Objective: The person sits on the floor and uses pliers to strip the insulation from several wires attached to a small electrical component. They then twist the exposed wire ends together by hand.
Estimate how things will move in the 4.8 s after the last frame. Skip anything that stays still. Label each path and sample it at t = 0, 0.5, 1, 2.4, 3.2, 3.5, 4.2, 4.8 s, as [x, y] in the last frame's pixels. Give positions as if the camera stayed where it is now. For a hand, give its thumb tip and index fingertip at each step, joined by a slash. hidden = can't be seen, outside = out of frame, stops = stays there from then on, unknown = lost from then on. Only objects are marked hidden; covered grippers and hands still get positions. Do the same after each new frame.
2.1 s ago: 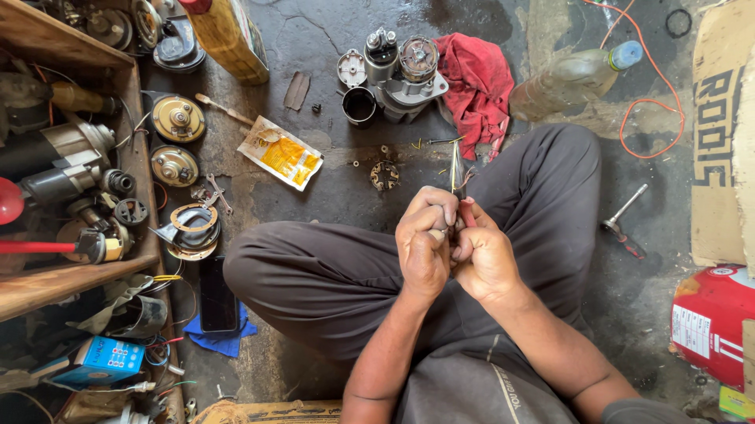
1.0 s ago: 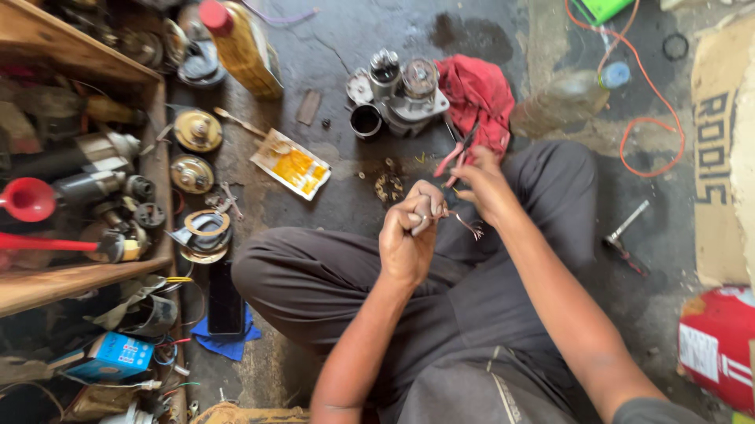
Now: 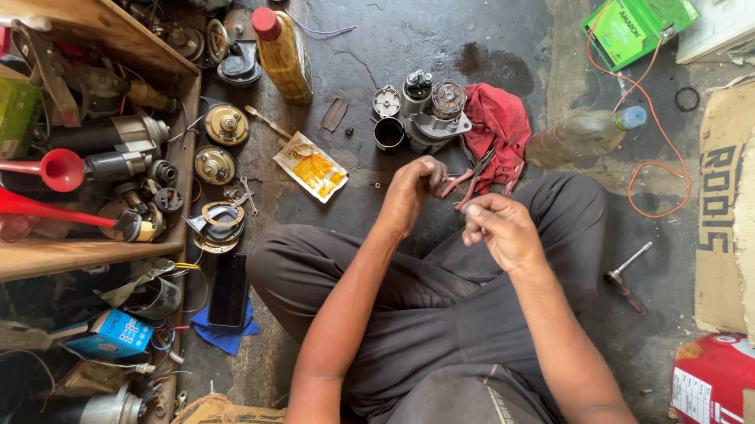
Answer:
small component with copper wire strands: [446, 183] [466, 198] [467, 203] [472, 206] [471, 207] [472, 204] stops
left hand: [427, 165]/[429, 185] [467, 198]/[467, 198] [466, 202]/[462, 200] [470, 208]/[466, 201] [468, 212]/[465, 203] [470, 205]/[466, 201] [471, 208]/[465, 201] [464, 207]/[458, 200]
right hand: [475, 209]/[467, 209] [477, 206]/[474, 204] [476, 210]/[471, 208] [481, 211]/[475, 214] [479, 213]/[473, 213] [476, 211]/[480, 206] [488, 207]/[484, 202] [494, 194]/[487, 191]

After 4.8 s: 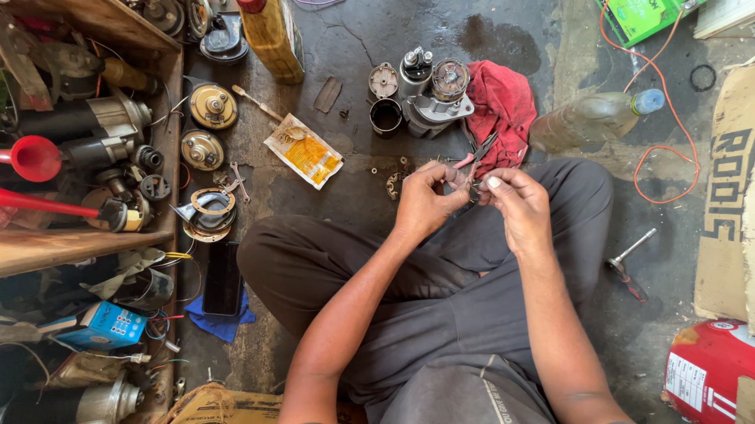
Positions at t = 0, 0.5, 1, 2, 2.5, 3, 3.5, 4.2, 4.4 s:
small component with copper wire strands: [475, 187] [477, 188] [478, 185] [457, 172] [410, 145] [445, 162] [460, 172] [463, 170] [448, 167]
thin copper wire strands: hidden hidden hidden [519, 162] [499, 177] hidden hidden hidden hidden
left hand: [465, 193]/[459, 186] [476, 192]/[471, 180] [471, 192]/[466, 189] [445, 170]/[443, 173] [409, 152]/[405, 156] [441, 166]/[438, 165] [461, 180]/[455, 180] [446, 169]/[445, 163] [450, 161]/[446, 156]
right hand: [495, 179]/[489, 176] [485, 189]/[484, 184] [502, 178]/[498, 173] [524, 157]/[519, 169] [498, 173]/[503, 174] [440, 193]/[443, 165] [472, 186]/[465, 170] [491, 175]/[494, 170] [473, 201]/[474, 195]

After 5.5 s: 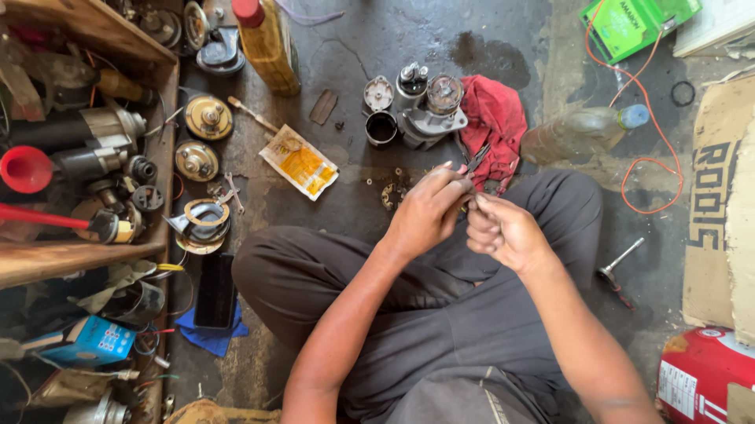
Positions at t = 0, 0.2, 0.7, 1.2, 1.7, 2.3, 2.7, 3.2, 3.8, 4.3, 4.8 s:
small component with copper wire strands: [471, 193] [463, 191] [471, 193] [468, 196] [480, 200] [472, 196] [477, 200] [473, 208] [476, 209] [477, 204] [479, 201]
left hand: [462, 198]/[466, 185] [463, 197]/[463, 185] [463, 193]/[462, 183] [465, 196]/[465, 185] [469, 200]/[469, 187] [466, 195]/[466, 183] [465, 201]/[470, 188] [477, 211]/[475, 199] [474, 211]/[468, 205] [475, 210]/[472, 205] [477, 207]/[478, 198]
right hand: [478, 197]/[471, 193] [477, 209]/[495, 186] [482, 200]/[487, 195] [489, 210]/[490, 221] [487, 204]/[486, 208] [495, 213]/[513, 190] [492, 208]/[482, 216] [478, 212]/[480, 205] [483, 214]/[486, 209] [482, 224]/[501, 199] [499, 216]/[499, 199]

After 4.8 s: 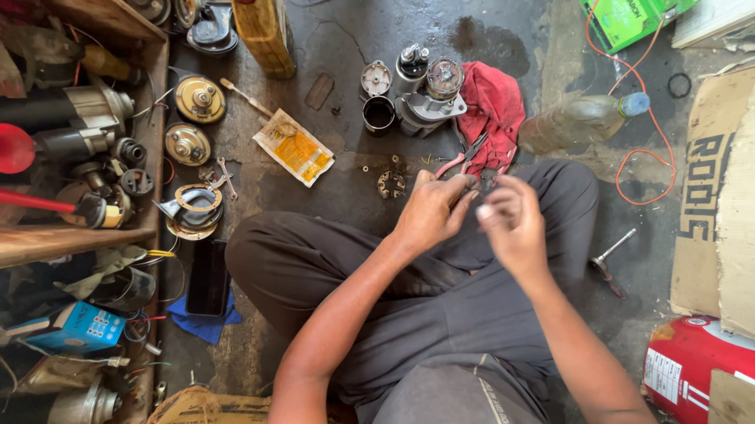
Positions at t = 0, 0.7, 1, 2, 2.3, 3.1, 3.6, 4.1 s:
small component with copper wire strands: [477, 190] [480, 194] [478, 190] [482, 191] [485, 192] [478, 185] [478, 185] [412, 213]
left hand: [475, 196]/[475, 187] [476, 196]/[474, 190] [474, 196]/[473, 188] [476, 198]/[477, 190] [480, 199]/[480, 190] [473, 188]/[473, 179] [463, 182]/[462, 177] [375, 163]/[369, 157]
right hand: [496, 205]/[496, 188] [487, 201]/[493, 193] [486, 202]/[481, 197] [486, 205]/[489, 191] [488, 204]/[492, 196] [507, 205]/[503, 207] [507, 195]/[511, 191] [479, 193]/[481, 187]

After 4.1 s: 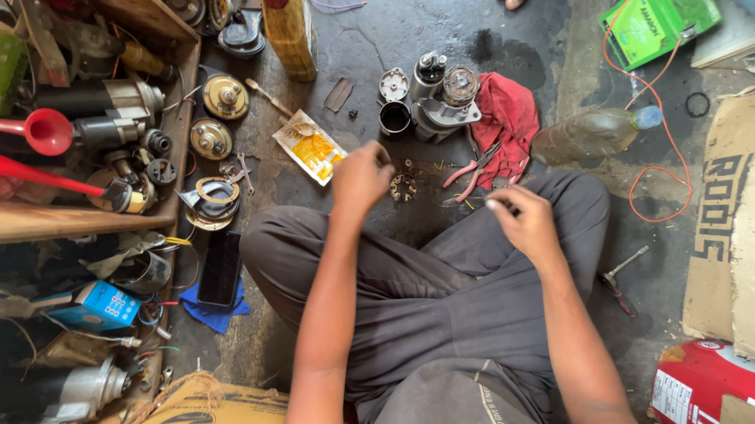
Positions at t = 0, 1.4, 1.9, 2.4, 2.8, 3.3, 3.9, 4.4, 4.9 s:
thin copper wire strands: hidden [445, 216] [445, 209] [447, 205] [443, 204] [449, 199] [458, 195] [458, 202] [469, 191]
left hand: [388, 167]/[383, 161] [404, 181]/[411, 182] [397, 181]/[400, 182] [419, 183]/[415, 173] [418, 157]/[408, 155] [425, 159]/[418, 161] [460, 172]/[462, 179] [440, 159]/[446, 157] [466, 182]/[469, 183]
right hand: [490, 201]/[492, 195] [445, 223]/[445, 219] [473, 188]/[469, 180] [445, 210]/[450, 200] [440, 203]/[444, 203] [446, 195]/[448, 194] [456, 208]/[459, 209] [463, 214]/[465, 212] [478, 191]/[476, 187]

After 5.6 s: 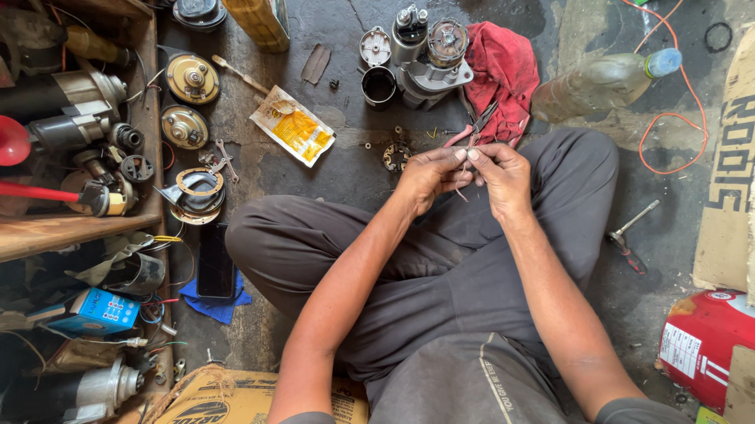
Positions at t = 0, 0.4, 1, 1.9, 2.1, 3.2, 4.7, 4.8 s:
thin copper wire strands: [465, 167] [466, 158] [474, 150] [469, 151] [471, 153] [467, 160] [485, 159] [487, 163]
left hand: [459, 154]/[465, 155] [460, 153]/[466, 157] [469, 158]/[465, 165] [463, 148]/[471, 151] [464, 151]/[471, 156] [474, 164]/[467, 176] [467, 157]/[465, 149] [466, 158]/[463, 150]
right hand: [475, 154]/[474, 151] [476, 153]/[474, 149] [490, 131]/[483, 129] [477, 150]/[475, 144] [475, 151]/[475, 143] [488, 175]/[472, 154] [515, 175]/[529, 154] [517, 177]/[540, 152]

